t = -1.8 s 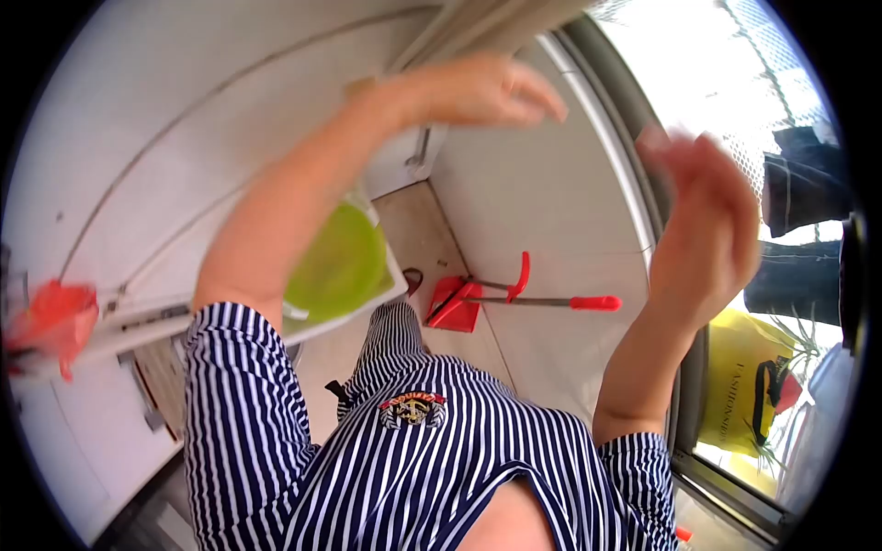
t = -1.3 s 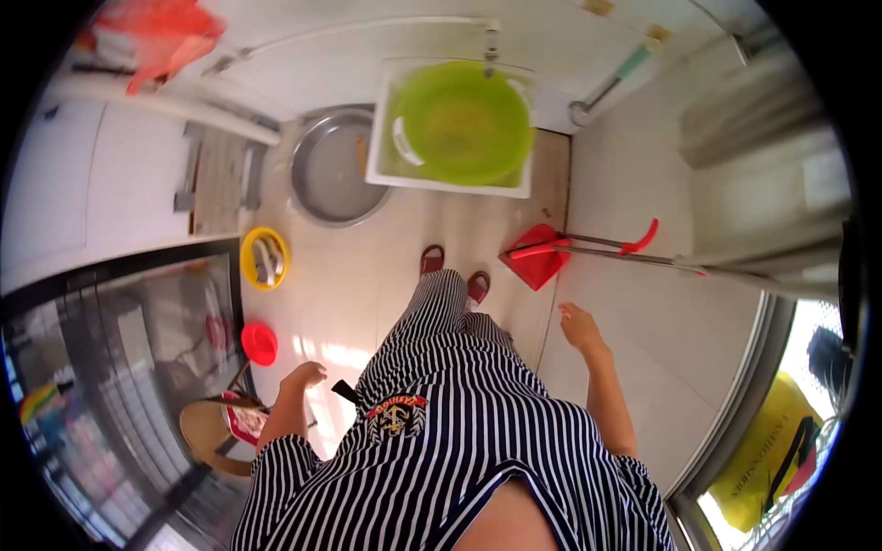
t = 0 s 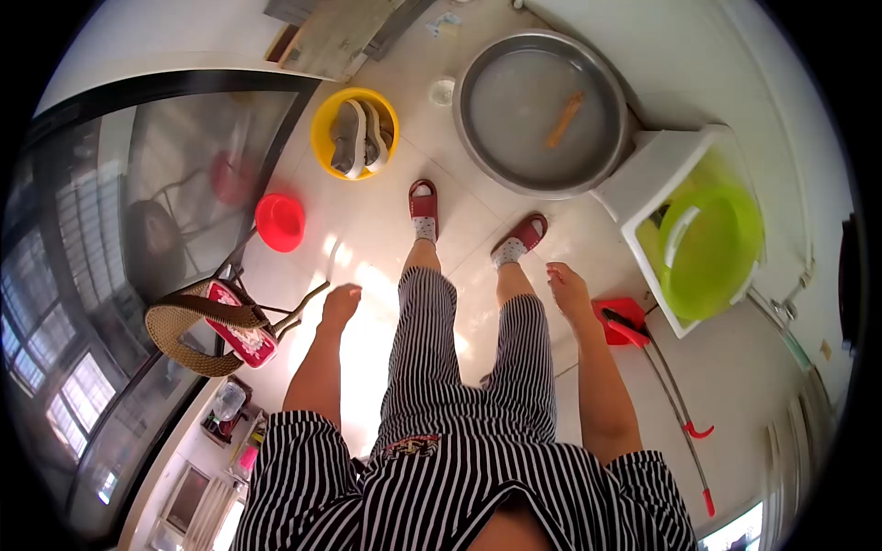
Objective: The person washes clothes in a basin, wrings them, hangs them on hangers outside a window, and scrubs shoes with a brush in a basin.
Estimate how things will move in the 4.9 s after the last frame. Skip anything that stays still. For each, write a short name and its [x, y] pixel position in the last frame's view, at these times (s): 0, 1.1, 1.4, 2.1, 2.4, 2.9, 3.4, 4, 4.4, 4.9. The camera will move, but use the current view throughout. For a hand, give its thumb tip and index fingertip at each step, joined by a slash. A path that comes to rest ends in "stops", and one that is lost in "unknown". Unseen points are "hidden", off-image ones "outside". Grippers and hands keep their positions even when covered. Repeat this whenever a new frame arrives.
wooden scrub brush with red and white bristles: [564, 121] [564, 121] [564, 121] [564, 121] [564, 121] [580, 131] [579, 109] [468, 122] [384, 131] [358, 127]
pair of grey sneakers with white soles: [358, 136] [349, 140] [337, 146] [335, 163] [351, 137] [354, 142] [357, 141] [352, 142] [344, 145] [320, 165]
left hand: [356, 288]/[358, 287] [369, 145]/[350, 119] [347, 144]/[322, 125] [347, 165]/[325, 142] [369, 141]/[350, 119] [325, 165]/[319, 160] [356, 140]/[344, 149] [375, 140]/[361, 112] [349, 134]/[331, 109] [306, 155]/[302, 143]
right hand: [554, 272]/[550, 265] [488, 102]/[482, 98] [472, 103]/[467, 99] [465, 98]/[459, 94] [525, 92]/[526, 83] [570, 108]/[587, 95] [580, 110]/[583, 98] [458, 117]/[462, 115] [373, 132]/[378, 127] [365, 132]/[367, 116]

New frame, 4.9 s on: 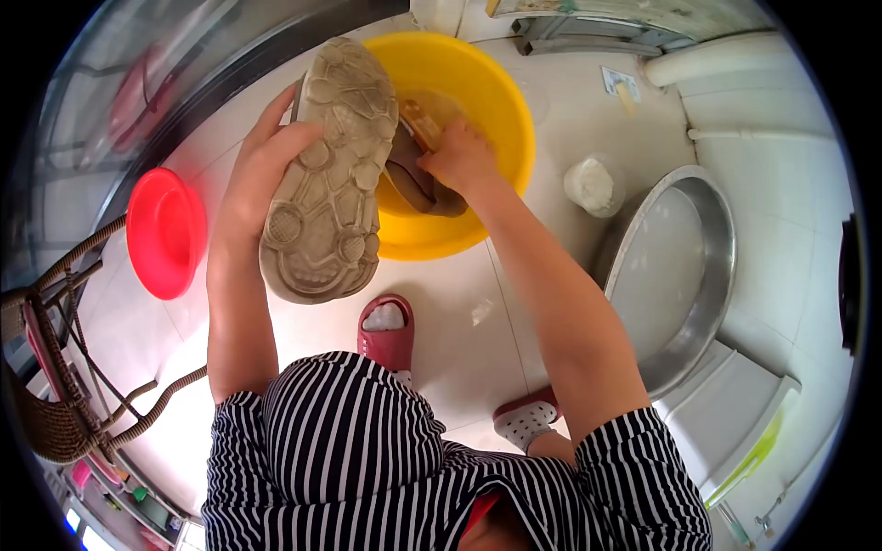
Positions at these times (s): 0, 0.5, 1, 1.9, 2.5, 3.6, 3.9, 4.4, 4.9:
wooden scrub brush with red and white bristles: [425, 134] [490, 157] [582, 181] [505, 153] [559, 281] [516, 337] [520, 357] [600, 385] [572, 262]
pair of grey sneakers with white soles: [328, 172] [346, 177] [423, 183] [462, 340] stops
beige knit slip-on shoe with black sole: [420, 176] [443, 191] [513, 167] [430, 128] [487, 217] [447, 197] [504, 240] [470, 280] [463, 293]
yellow plastic basin: [420, 146] [420, 146] [420, 146] [420, 146] [466, 227] stops
left hand: [313, 118]/[314, 86] [353, 133]/[314, 76] [416, 214]/[406, 169] [462, 185]/[422, 166] [497, 301]/[470, 275] [428, 236]/[444, 227] [466, 240]/[498, 221] [473, 253]/[516, 238] [520, 291]/[540, 257]
right hand: [433, 151]/[453, 126] [474, 154]/[483, 153] [555, 178]/[555, 170] [490, 146]/[505, 150] [545, 283]/[552, 279] [469, 334]/[480, 296] [478, 331]/[490, 308] [583, 327]/[596, 306] [555, 247]/[588, 191]

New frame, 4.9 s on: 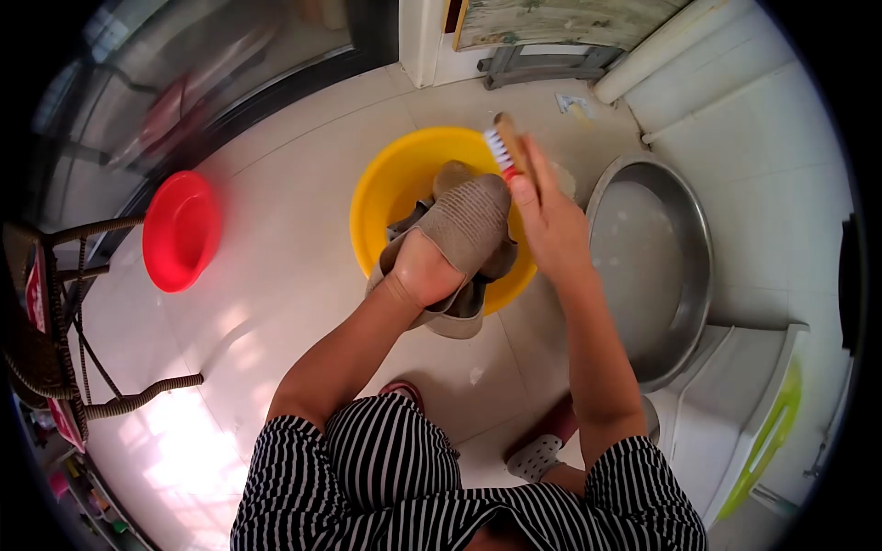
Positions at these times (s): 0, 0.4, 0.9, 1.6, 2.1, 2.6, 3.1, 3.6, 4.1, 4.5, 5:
wooden scrub brush with red and white bristles: [515, 165] [459, 268] [474, 241] [474, 180] [459, 274] [487, 182] [488, 261] [486, 293] [500, 210] [504, 246] [499, 271]
beige knit slip-on shoe with black sole: [444, 245] [439, 229] [436, 237] [429, 239] [438, 226] [432, 242] [422, 264] hidden hidden hidden hidden
left hand: [493, 235]/[506, 207] [472, 228]/[482, 199] [439, 228]/[463, 204] [446, 206]/[458, 179] [459, 220]/[468, 195] [464, 239]/[467, 206] [463, 253]/[460, 211] unknown
right hand: [509, 178]/[530, 142] [436, 249]/[423, 210] [458, 234]/[443, 198] [467, 175]/[468, 143] [438, 236]/[432, 196] [478, 177]/[479, 151] [461, 240]/[455, 213] [461, 265]/[444, 232] [482, 230]/[472, 194] [486, 242]/[473, 209] [463, 253]/[455, 221]

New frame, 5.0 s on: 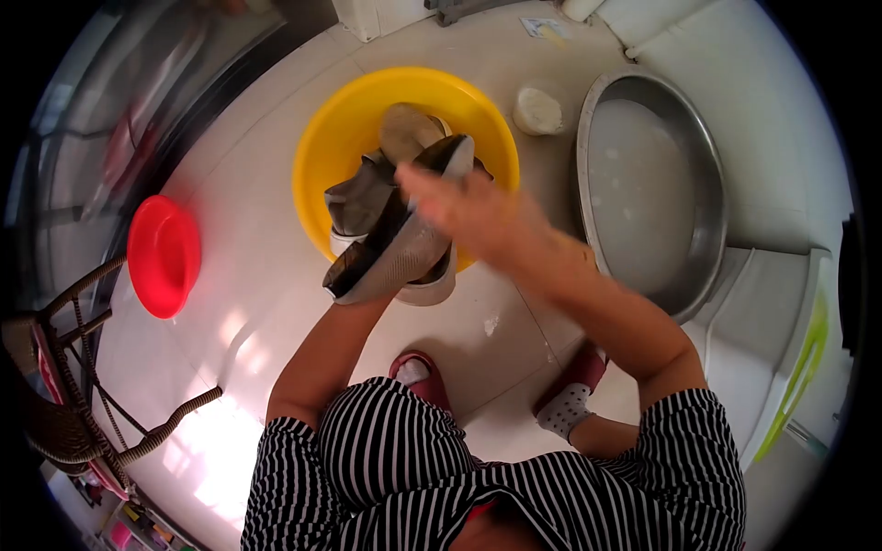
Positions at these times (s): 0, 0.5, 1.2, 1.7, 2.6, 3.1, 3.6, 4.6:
wooden scrub brush with red and white bristles: [475, 220] [443, 132] [446, 179] [402, 196] [442, 121] [381, 261] [394, 132] [411, 127]
beige knit slip-on shoe with black sole: hidden hidden [361, 222] [350, 238] [377, 241] [360, 196] [366, 203] [377, 210]
right hand: [428, 208]/[413, 174] [429, 126]/[427, 92] [416, 121]/[421, 102] [391, 153]/[393, 121] [419, 126]/[418, 87] [354, 251]/[338, 214] [388, 130]/[384, 101] [409, 111]/[409, 87]

